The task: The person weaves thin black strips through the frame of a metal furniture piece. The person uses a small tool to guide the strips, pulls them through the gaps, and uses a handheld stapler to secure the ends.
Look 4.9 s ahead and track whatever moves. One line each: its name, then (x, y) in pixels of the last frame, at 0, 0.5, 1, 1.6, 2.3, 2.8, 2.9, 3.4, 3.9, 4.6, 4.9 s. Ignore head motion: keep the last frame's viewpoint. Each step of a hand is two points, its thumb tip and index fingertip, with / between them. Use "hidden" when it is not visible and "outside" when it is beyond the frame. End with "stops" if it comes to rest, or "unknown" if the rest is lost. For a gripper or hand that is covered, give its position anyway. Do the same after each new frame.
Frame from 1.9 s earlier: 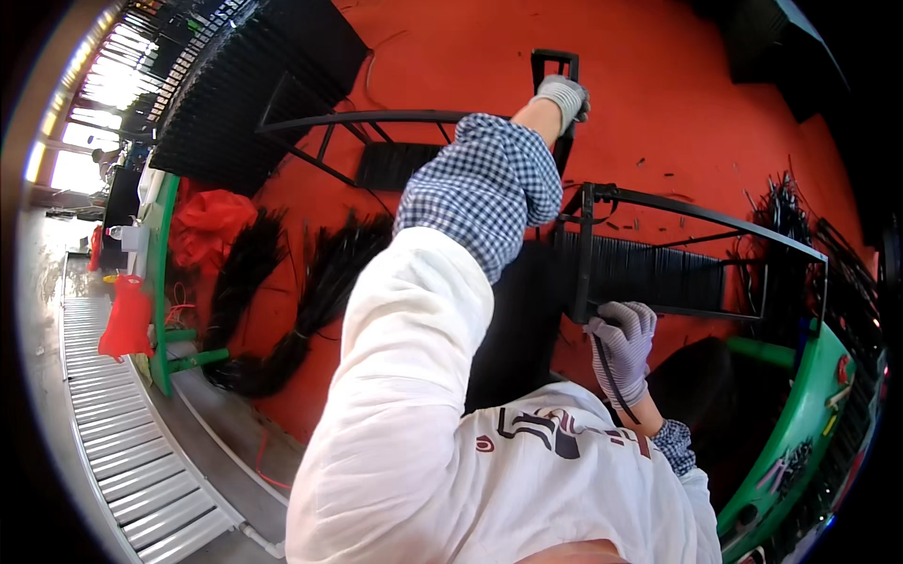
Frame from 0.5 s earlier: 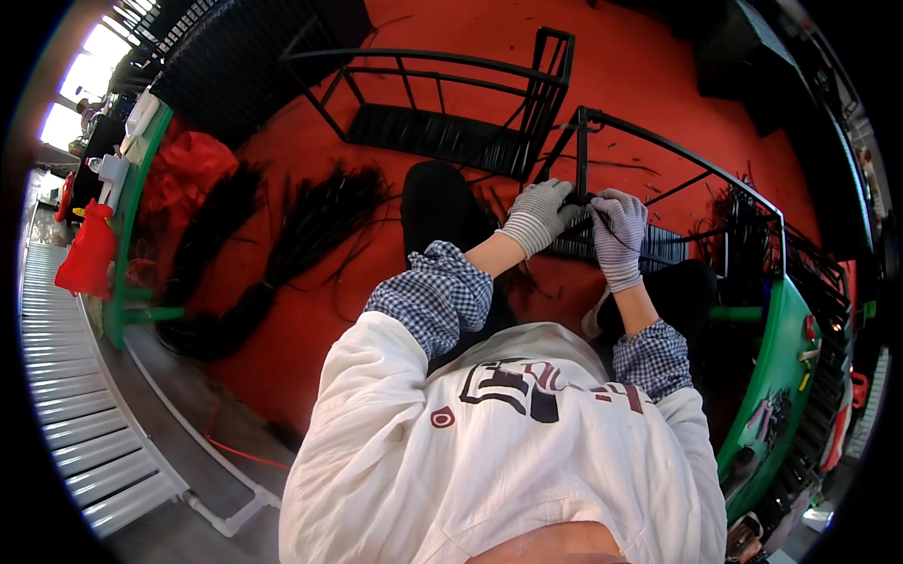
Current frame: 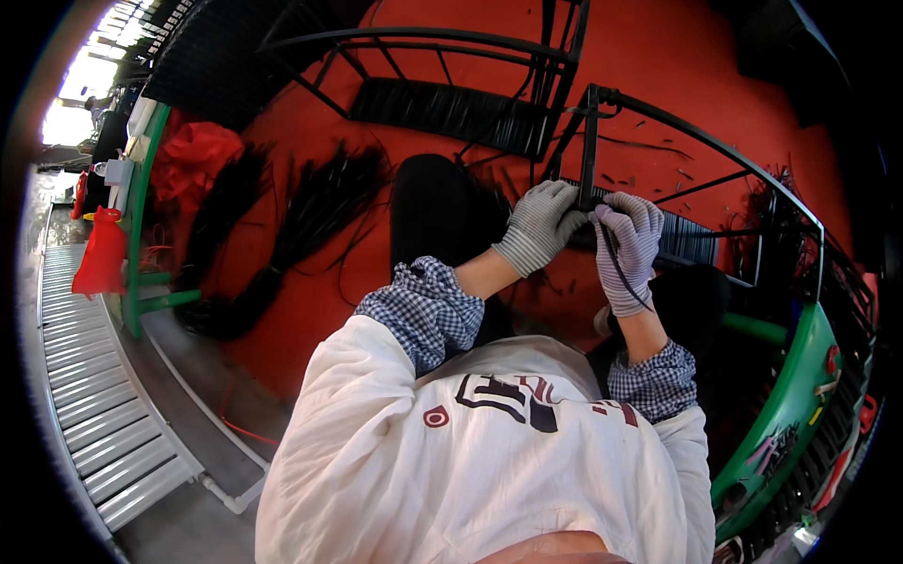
left hand: (583, 214)/(579, 197) (589, 225)/(586, 206) (591, 221)/(587, 204) (591, 220)/(586, 199) (589, 219)/(585, 201) (590, 219)/(584, 200) (590, 220)/(584, 201) (589, 219)/(583, 200) (592, 219)/(583, 202) (595, 222)/(588, 201) (539, 95)/(530, 74)

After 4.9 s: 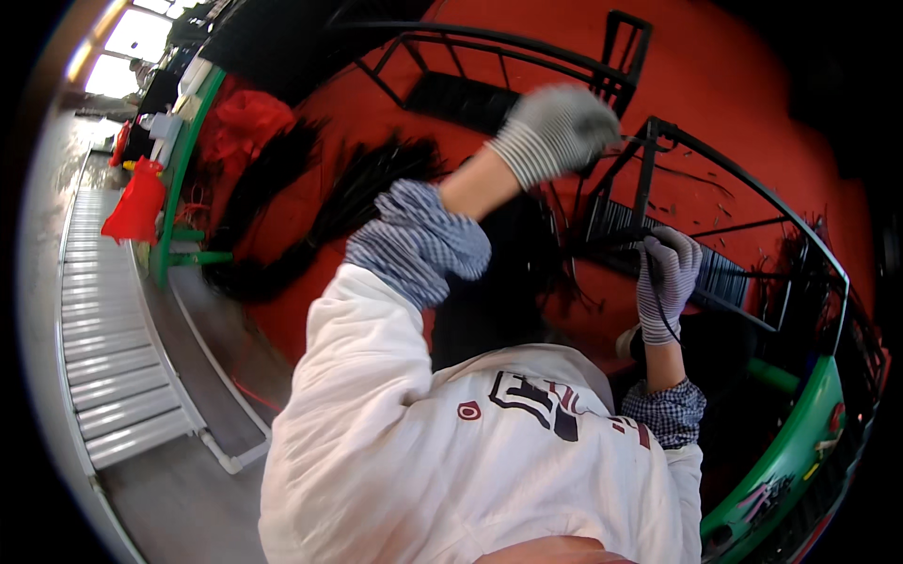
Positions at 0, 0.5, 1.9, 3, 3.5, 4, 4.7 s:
black metal frame with woven panel: (494, 78) (518, 51) (473, 40) (523, 16) (551, 48) (531, 44) (541, 51)
black metal frame with woven panel: (708, 237) (724, 207) (690, 202) (693, 211) (688, 211) (678, 204) (679, 205)
thin black weaving strip: (656, 293) (637, 306) (638, 315) (648, 300) (647, 307) (642, 303) (639, 310)
left hand: (595, 113)/(589, 91) (568, 25)/(539, 19) (340, 1)/outside outside outside (400, 44)/(370, 24) (404, 45)/(389, 29)
right hand: (638, 246)/(643, 240) (624, 267)/(630, 255) (647, 257)/(648, 250) (653, 253)/(654, 245) (656, 257)/(657, 246) (653, 261)/(656, 249) (653, 263)/(656, 253)

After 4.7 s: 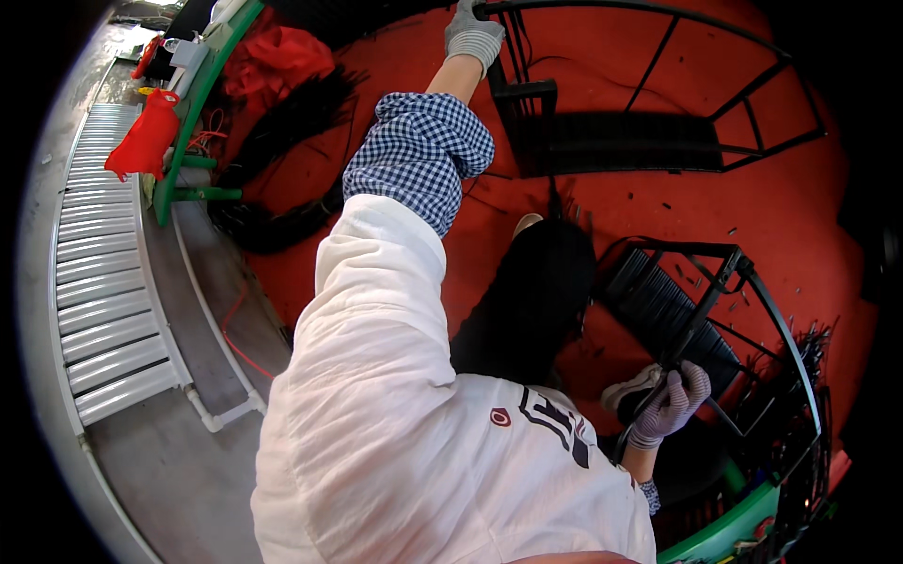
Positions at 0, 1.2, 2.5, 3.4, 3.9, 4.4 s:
left hand: (490, 27)/(477, 2) (486, 18)/(476, 1) (485, 18)/(480, 4) (491, 20)/(469, 12) (488, 21)/(470, 12) (470, 9)/(469, 9)

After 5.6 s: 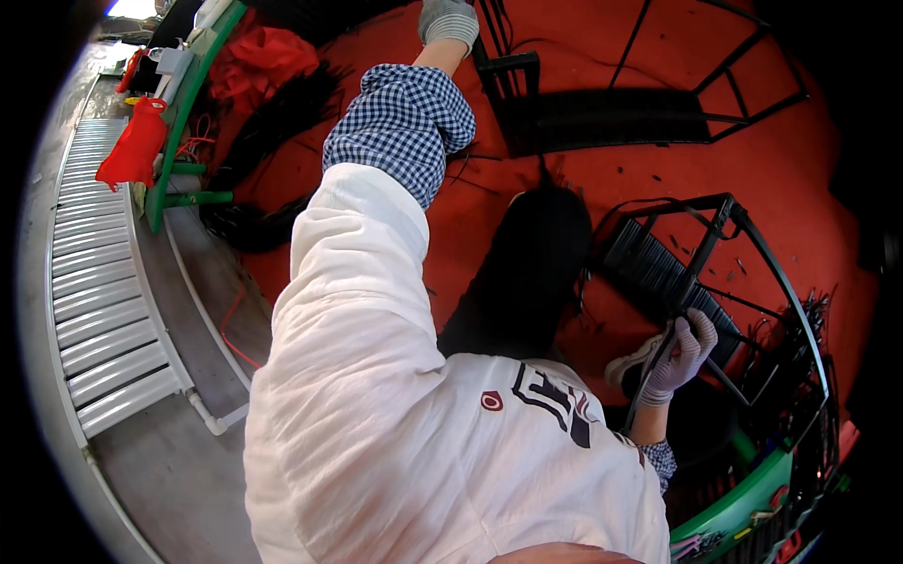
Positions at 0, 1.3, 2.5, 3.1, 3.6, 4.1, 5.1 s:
black metal frame with woven panel: (624, 70) (611, 98) (611, 98) (611, 98) (611, 98) (611, 98) (607, 77)
black metal frame with woven panel: (713, 289) (744, 337) (745, 338) (743, 327) (730, 320) (711, 317) (738, 300)
thin black weaving strip: (646, 369) (679, 315) (649, 335) (686, 335) (677, 324) (702, 309) hidden
left hand: outside (668, 267)/(690, 229) (671, 271)/(696, 243) (676, 274)/(696, 263) (681, 278)/(700, 268) (689, 283)/(703, 273) (626, 330)/(633, 330)
right hand: (668, 322)/(680, 320) (687, 291)/(692, 286) (681, 294)/(690, 286) (677, 299)/(691, 291) (687, 297)/(698, 288) (741, 226)/(743, 191) (521, 75)/(531, 47)

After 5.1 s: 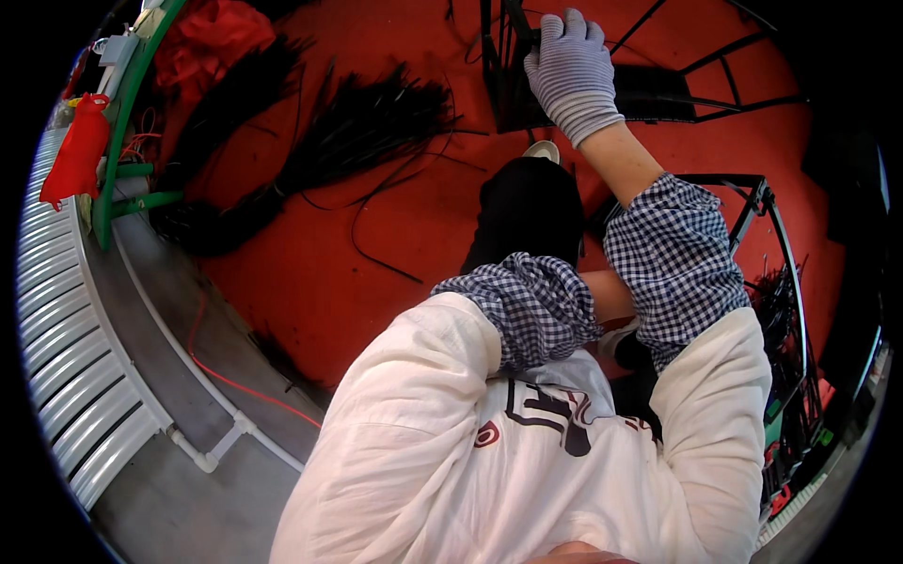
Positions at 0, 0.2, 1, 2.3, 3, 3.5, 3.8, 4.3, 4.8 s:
black metal frame with woven panel: (628, 59) (629, 60) (624, 90) (601, 100) (602, 96) (626, 75) (626, 61) (622, 107) (622, 107)
black metal frame with woven panel: (734, 275) (737, 275) (727, 242) (674, 230) (677, 228) (680, 223) (674, 220) (729, 277) (735, 297)
thin black weaving strip: hidden hidden hidden (763, 359) (766, 367) (740, 345) (729, 335) (745, 285) (713, 226)
left hand: (630, 305)/(633, 303) (631, 305)/(636, 304) (726, 278)/(740, 274) (713, 306)/(727, 291) (717, 305)/(729, 292) (716, 281)/(723, 271) (708, 262)/(707, 255) (714, 247)/(724, 236) (687, 222)/(705, 216)
right hand: (537, 47)/(552, 19) (537, 49)/(551, 19) (570, 152)/(578, 108) (600, 180)/(573, 151) (598, 174)/(573, 150) (581, 107)/(561, 83) (552, 37)/(537, 19) (805, 262)/(809, 241) (732, 322)/(740, 311)

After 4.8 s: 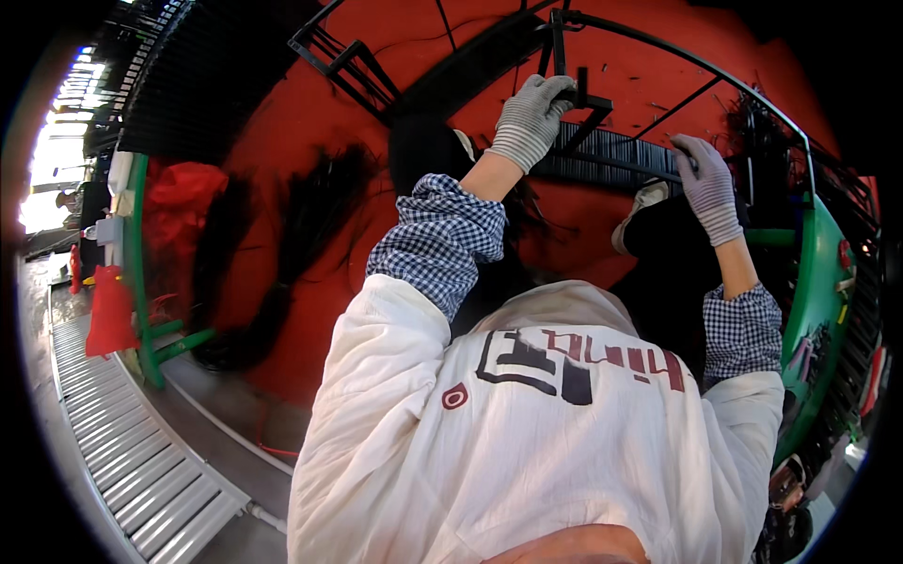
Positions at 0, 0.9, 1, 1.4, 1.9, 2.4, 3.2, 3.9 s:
black metal frame with woven panel: (656, 127) (667, 131) (669, 130) (669, 131) (661, 147) (656, 139) (641, 126) (639, 127)
thin black weaving strip: (583, 87) (598, 89) (600, 88) (622, 89) (567, 155) hidden hidden hidden
left hand: (559, 103)/(567, 86) (572, 127)/(574, 101) (572, 129)/(574, 102) (567, 130)/(573, 103) (562, 128)/(576, 105) (574, 136)/(579, 104) (588, 136)/(589, 113) (595, 137)/(595, 118)
right hand: (676, 152)/(676, 137) (600, 79)/(592, 88) (600, 78)/(591, 87) (588, 127)/(587, 120) (566, 176)/(568, 161) (564, 173)/(562, 158) (571, 171)/(574, 162) (577, 172)/(578, 164)

